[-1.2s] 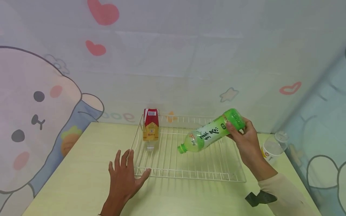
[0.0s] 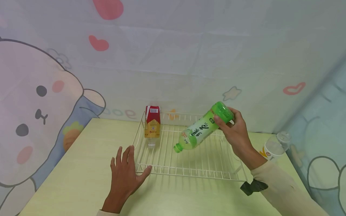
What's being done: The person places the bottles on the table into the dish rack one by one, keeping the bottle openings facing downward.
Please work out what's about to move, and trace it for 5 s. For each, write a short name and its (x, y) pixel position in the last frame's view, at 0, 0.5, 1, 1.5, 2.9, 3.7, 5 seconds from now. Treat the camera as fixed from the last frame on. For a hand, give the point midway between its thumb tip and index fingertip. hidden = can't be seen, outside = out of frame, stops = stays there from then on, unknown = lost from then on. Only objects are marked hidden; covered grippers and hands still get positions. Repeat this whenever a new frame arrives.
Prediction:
green tea bottle: (204, 127) (200, 127) (199, 125) (199, 125) (187, 121) (181, 122) (178, 125)
right hand: (216, 111) (211, 110) (210, 108) (209, 106) (193, 103) (185, 104) (181, 107)

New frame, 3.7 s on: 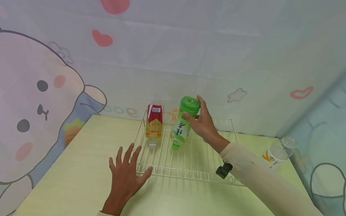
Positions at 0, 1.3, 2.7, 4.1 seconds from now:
right hand: (189, 104) (184, 107) (183, 104) (182, 109)

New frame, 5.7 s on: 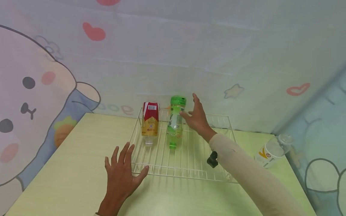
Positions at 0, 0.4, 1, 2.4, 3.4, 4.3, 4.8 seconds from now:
right hand: (185, 102) (189, 103) (200, 103) (232, 116) (257, 134) (277, 148) (278, 152)

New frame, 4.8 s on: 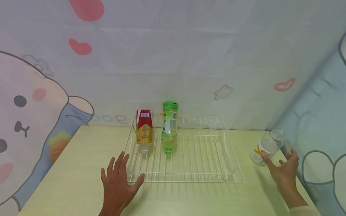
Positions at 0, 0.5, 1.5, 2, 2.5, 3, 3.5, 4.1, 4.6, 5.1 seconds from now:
clear bottle with white and yellow label: (267, 148) (267, 148) (266, 149) (267, 149) (267, 149) (270, 146) (270, 140) (266, 132) (264, 131) (260, 128)
right hand: (272, 148) (267, 150) (261, 150) (259, 150) (259, 150) (262, 149) (262, 142) (258, 135) (256, 134) (253, 131)

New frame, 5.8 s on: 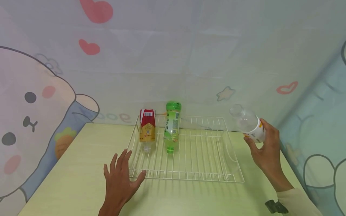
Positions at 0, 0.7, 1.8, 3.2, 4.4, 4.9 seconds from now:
clear bottle with white and yellow label: (249, 124) (241, 122) (230, 123) (216, 127) (207, 133) (205, 134)
left hand: (139, 158) (142, 157) (147, 155) (167, 153) (180, 147) (182, 147)
right hand: (246, 128) (240, 126) (233, 126) (222, 128) (214, 132) (212, 133)

